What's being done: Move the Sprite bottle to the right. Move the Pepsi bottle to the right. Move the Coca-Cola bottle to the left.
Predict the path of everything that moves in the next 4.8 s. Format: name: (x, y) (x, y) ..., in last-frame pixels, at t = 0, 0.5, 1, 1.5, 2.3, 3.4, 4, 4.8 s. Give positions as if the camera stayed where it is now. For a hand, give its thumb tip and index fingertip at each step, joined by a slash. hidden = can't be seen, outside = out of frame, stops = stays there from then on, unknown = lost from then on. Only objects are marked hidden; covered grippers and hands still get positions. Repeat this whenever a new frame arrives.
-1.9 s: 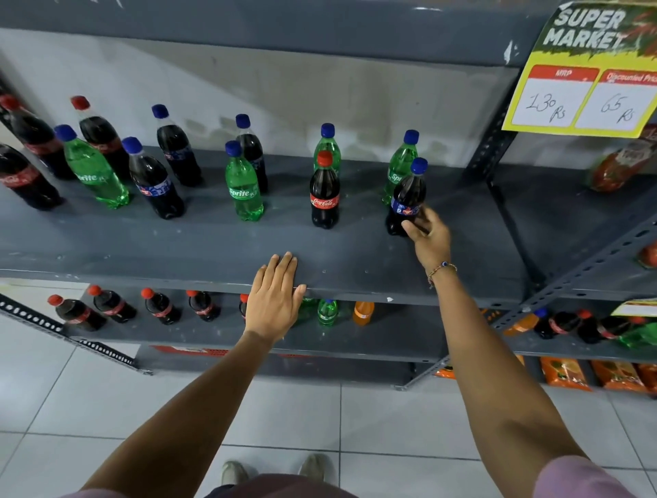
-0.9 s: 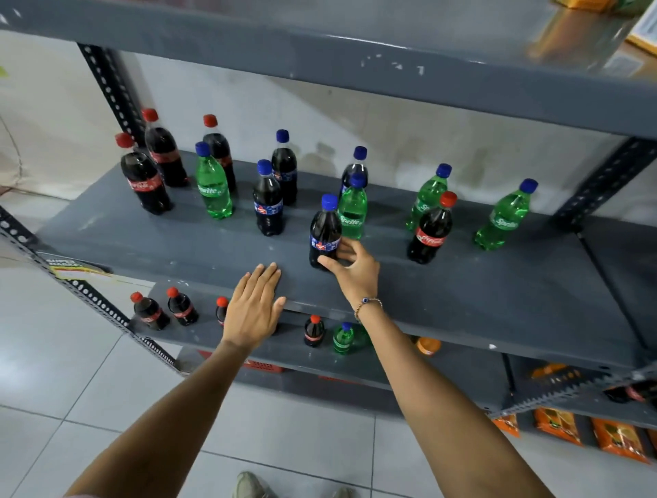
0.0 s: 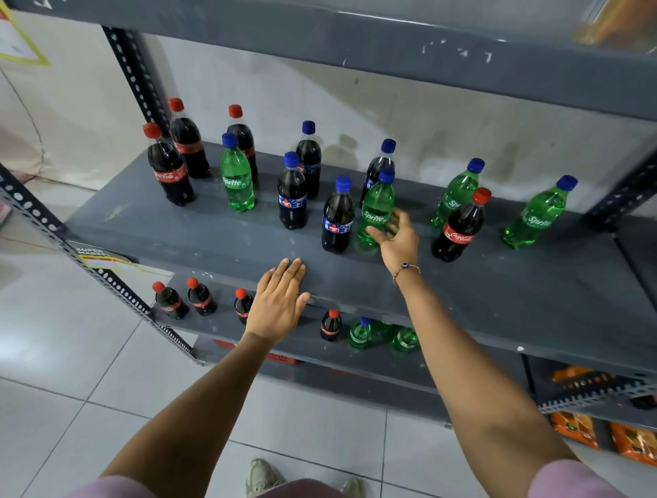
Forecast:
Pepsi bottle with blue cap: (338, 217) (338, 217) (338, 217) (338, 217) (338, 217) (374, 208) stops
green Sprite bottle: (377, 209) (434, 253) (526, 260) (534, 243) (536, 252) stops
Coca-Cola bottle with red cap: (460, 227) (460, 227) (460, 227) (460, 227) (460, 227) (460, 227) (460, 227) (329, 240)
left hand: (305, 287)/(295, 271) (316, 290)/(303, 272) (403, 311)/(381, 290) (401, 312)/(381, 291) (307, 289)/(289, 268) (303, 288)/(289, 272) (303, 289)/(288, 272) (223, 272)/(213, 250)
right hand: (366, 231)/(386, 212) (427, 274)/(444, 252) (523, 284)/(538, 264) (534, 271)/(549, 251) (368, 280)/(367, 276) (370, 243)/(388, 225) (449, 250)/(477, 231) (313, 267)/(334, 245)

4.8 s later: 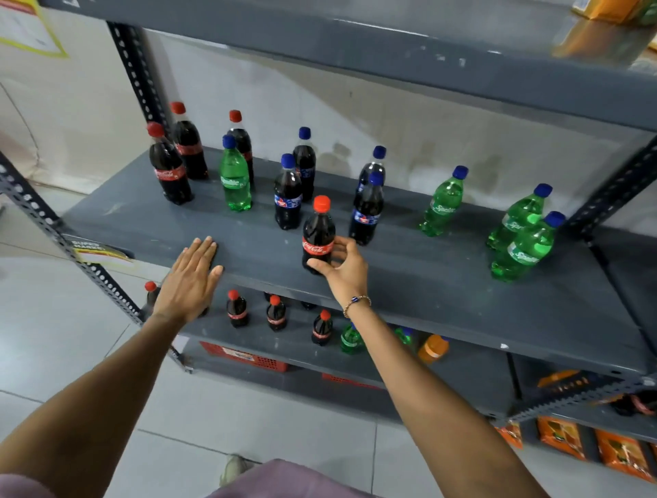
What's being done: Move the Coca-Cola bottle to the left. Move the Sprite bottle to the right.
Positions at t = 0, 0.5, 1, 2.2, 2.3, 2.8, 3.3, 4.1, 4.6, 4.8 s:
Coca-Cola bottle with red cap: (318, 236) (199, 196) (191, 190) stops
green Sprite bottle: (235, 176) (235, 176) (235, 176) (231, 187) (233, 196) (349, 246) (443, 235) (442, 229) stops
left hand: (214, 266)/(206, 246) (164, 249)/(167, 233) (161, 246)/(167, 233) (169, 253)/(165, 233) (177, 258)/(172, 238) (285, 285)/(282, 267) (320, 289)/(307, 273) (220, 262)/(206, 246) (169, 248)/(166, 233) (168, 250)/(166, 235)
right hand: (303, 262)/(324, 242) (189, 221)/(213, 204) (225, 196)/(251, 185) (218, 202)/(239, 197) (220, 212)/(239, 204) (340, 264)/(358, 249) (429, 250)/(448, 239) (345, 259)/(352, 263) (188, 216)/(211, 207) (180, 216)/(204, 202)

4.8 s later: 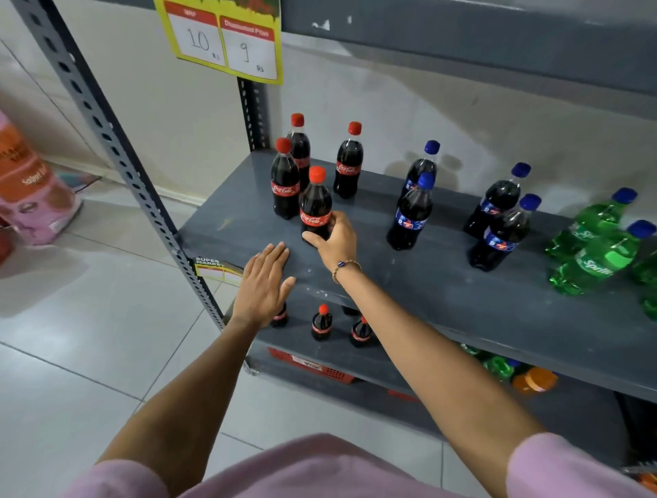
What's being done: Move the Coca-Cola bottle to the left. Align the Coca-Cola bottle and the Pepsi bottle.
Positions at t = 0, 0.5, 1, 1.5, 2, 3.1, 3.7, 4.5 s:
Coca-Cola bottle with red cap: (316, 207) (342, 202) (341, 199) stops
left hand: (294, 272)/(283, 254) (293, 274)/(283, 256) (287, 213)/(256, 195) (292, 212)/(277, 194) (332, 230)/(312, 215) (409, 250)/(388, 225) (413, 242)/(394, 229) (488, 274)/(458, 245)
right hand: (304, 236)/(324, 221) (333, 228)/(346, 209) (330, 229)/(351, 208) (329, 225)/(344, 206) (384, 247)/(406, 247) (488, 265)/(522, 270) (487, 267)/(503, 254) (562, 287)/(597, 290)

